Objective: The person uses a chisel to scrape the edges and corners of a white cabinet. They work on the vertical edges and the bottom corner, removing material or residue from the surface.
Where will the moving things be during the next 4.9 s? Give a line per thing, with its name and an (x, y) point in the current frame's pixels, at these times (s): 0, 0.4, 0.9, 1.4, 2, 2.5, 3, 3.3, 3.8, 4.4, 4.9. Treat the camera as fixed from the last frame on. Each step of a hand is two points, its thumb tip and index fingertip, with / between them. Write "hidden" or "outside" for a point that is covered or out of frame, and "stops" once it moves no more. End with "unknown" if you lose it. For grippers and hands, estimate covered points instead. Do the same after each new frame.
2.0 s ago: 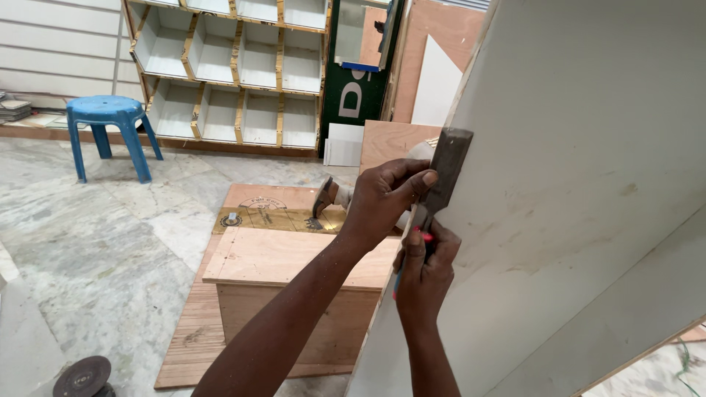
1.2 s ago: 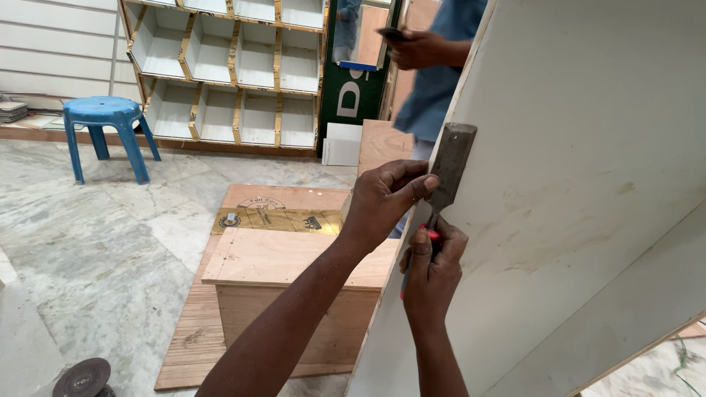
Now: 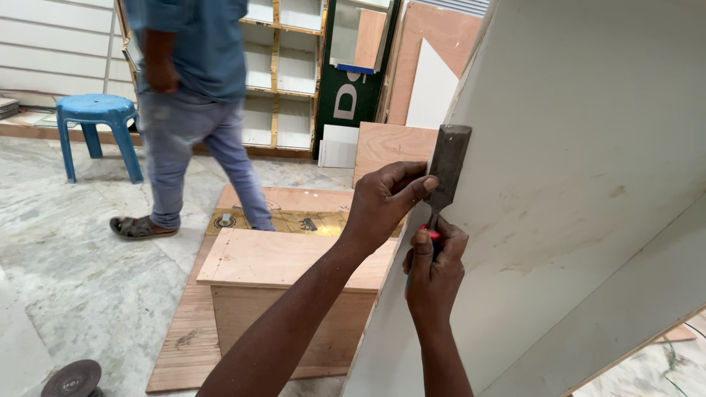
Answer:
chisel with red and blue handle: (435, 213) (432, 216) (429, 214) (429, 204) (433, 193) (436, 198) (441, 187) (444, 184) (450, 179) (463, 160) (472, 151)
left hand: (431, 180)/(429, 170) (430, 179)/(428, 169) (428, 178)/(427, 169) (428, 177)/(427, 168) (427, 171)/(426, 158) (443, 133)/(435, 131) (450, 125)/(439, 136) (453, 120)/(438, 134) (461, 111)/(438, 131) (474, 86)/(443, 130) (484, 70)/(443, 129)
right hand: (422, 232)/(431, 227) (418, 231)/(429, 226) (417, 232)/(426, 227) (419, 221)/(425, 217) (419, 214)/(424, 210) (421, 216)/(435, 203) (426, 209)/(438, 198) (430, 205)/(441, 196) (435, 197)/(449, 187) (447, 179)/(460, 168) (458, 169)/(469, 162)

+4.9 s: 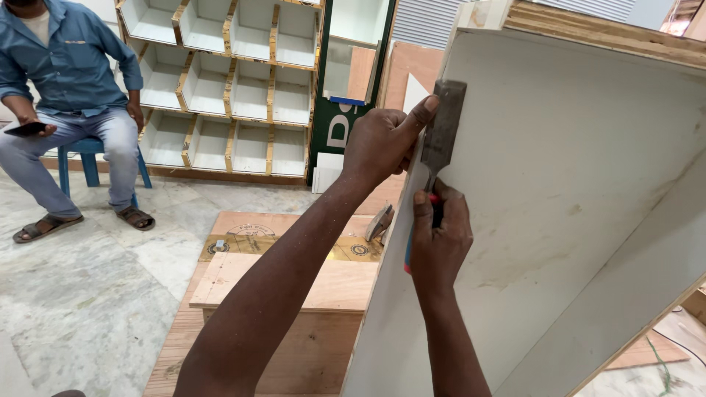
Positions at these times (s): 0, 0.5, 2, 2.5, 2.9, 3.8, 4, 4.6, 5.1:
chisel with red and blue handle: (432, 174) (440, 143) (438, 141) (439, 142) (460, 139) outside outside outside outside
left hand: (435, 104)/(408, 155) (432, 102)/(403, 155) (438, 99)/(405, 155) (439, 100)/(407, 156) (421, 86)/(414, 141) (403, 228)/(396, 222) (392, 275)/(384, 267) (368, 346)/(361, 335) (368, 356)/(360, 348)
right hand: (420, 191)/(432, 184) (427, 165)/(438, 161) (425, 158)/(437, 157) (425, 156)/(438, 154) (454, 165)/(454, 154) outside outside outside outside

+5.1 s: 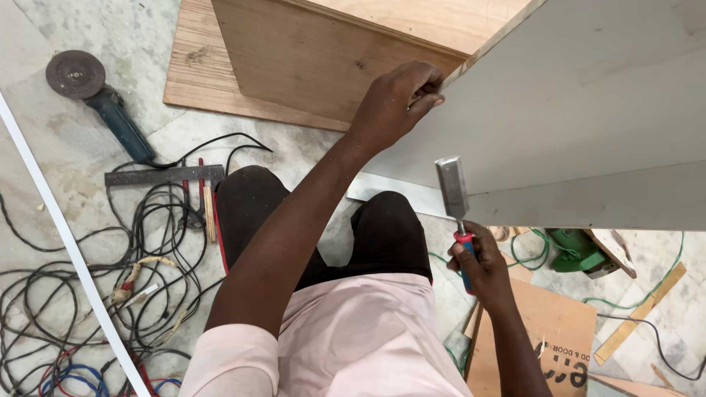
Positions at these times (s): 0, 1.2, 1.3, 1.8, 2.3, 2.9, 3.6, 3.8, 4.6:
chisel with red and blue handle: (460, 222) (561, 136) (554, 126) (541, 106) (518, 102) (518, 93) (500, 106) (498, 109) (464, 124)
left hand: (443, 100)/(436, 85) (443, 151)/(442, 99) (446, 147)/(447, 98) (450, 117)/(448, 102) (438, 122)/(440, 102) (440, 114)/(441, 99) (437, 120)/(445, 101) (436, 120)/(446, 101) (422, 128)/(428, 112)
right hand: (458, 247)/(462, 227) (605, 163)/(606, 134) (603, 153)/(607, 118) (602, 128)/(624, 106) (574, 123)/(596, 102) (563, 104)/(590, 93) (556, 111)/(573, 97) (569, 118)/(573, 103) (518, 122)/(536, 130)

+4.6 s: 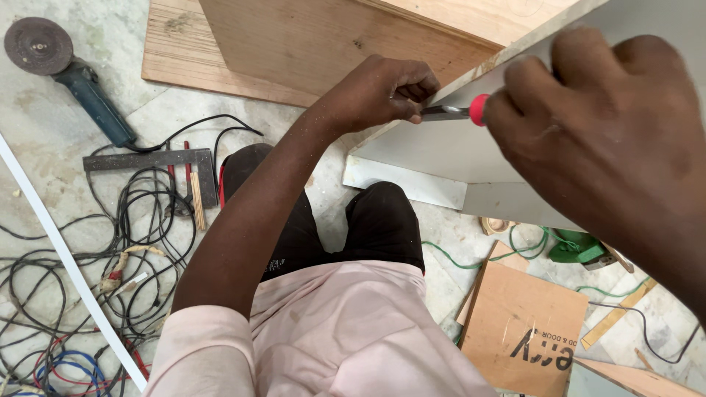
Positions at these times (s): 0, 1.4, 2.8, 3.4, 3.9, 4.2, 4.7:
chisel with red and blue handle: (469, 112) (426, 128) (418, 137) (421, 135) (407, 141) stops
left hand: (421, 112)/(430, 95) (397, 129)/(406, 109) (392, 141)/(396, 123) (385, 142)/(387, 130) (382, 139)/(386, 126) (382, 144)/(387, 128) (379, 145)/(385, 130)
right hand: (532, 114)/(553, 125) (465, 142)/(472, 143) (470, 149)/(455, 140) (473, 140)/(465, 140) (437, 151)/(427, 143) (445, 154)/(440, 149) (437, 160)/(432, 154)

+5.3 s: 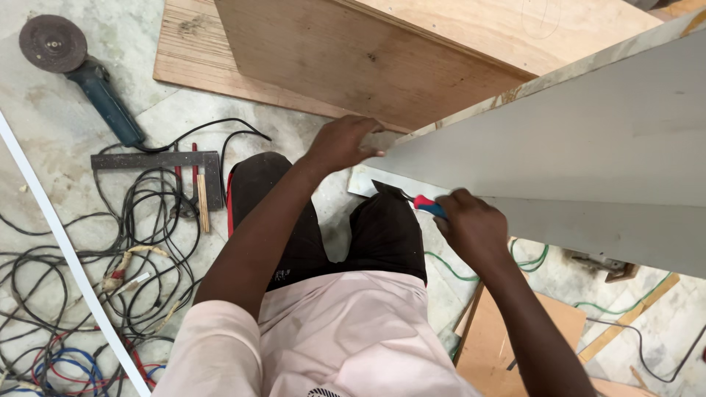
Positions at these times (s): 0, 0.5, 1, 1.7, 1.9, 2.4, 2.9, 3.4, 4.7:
chisel with red and blue handle: (411, 200) (426, 222) (413, 238) (406, 238) (422, 251) (453, 217) (438, 158) (415, 153) (414, 160)
left hand: (380, 156)/(378, 130) (393, 150)/(384, 138) (382, 150)/(386, 138) (389, 155)/(386, 139) (388, 149)/(382, 138) (380, 175)/(389, 131) (378, 163)/(390, 136) (385, 151)/(392, 137) (366, 142)/(393, 137)
right hand: (437, 220)/(440, 205) (452, 246)/(455, 245) (437, 257)/(425, 269) (421, 264)/(414, 268) (421, 294)/(417, 268) (473, 257)/(484, 229) (479, 182)/(470, 164) (454, 163)/(443, 156) (451, 174)/(438, 164)

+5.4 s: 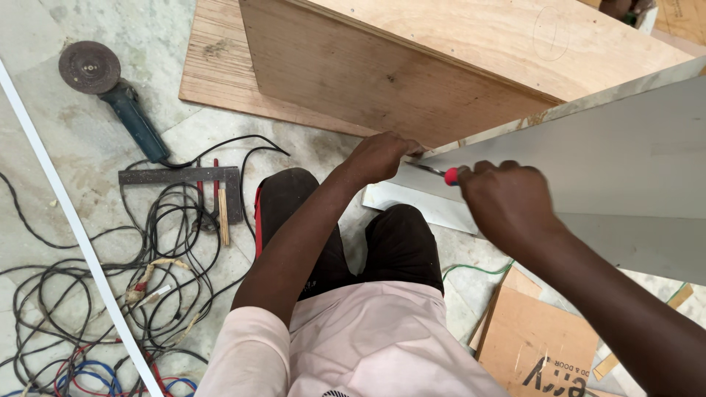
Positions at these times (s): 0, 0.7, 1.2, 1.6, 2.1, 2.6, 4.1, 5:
chisel with red and blue handle: (443, 174) (426, 175) (435, 179) (445, 177) (443, 174) (439, 170) (444, 245) (468, 257)
left hand: (393, 153)/(419, 151) (394, 155)/(418, 151) (396, 156)/(419, 152) (396, 154)/(421, 150) (398, 152)/(422, 145) (401, 152)/(423, 141) (422, 172)/(413, 150) (485, 146)/(473, 129)
right hand: (477, 187)/(471, 181) (449, 185)/(448, 184) (460, 191)/(457, 187) (473, 191)/(471, 185) (464, 186)/(470, 187) (461, 179)/(457, 182) (440, 275)/(436, 267) (434, 266)/(442, 253)

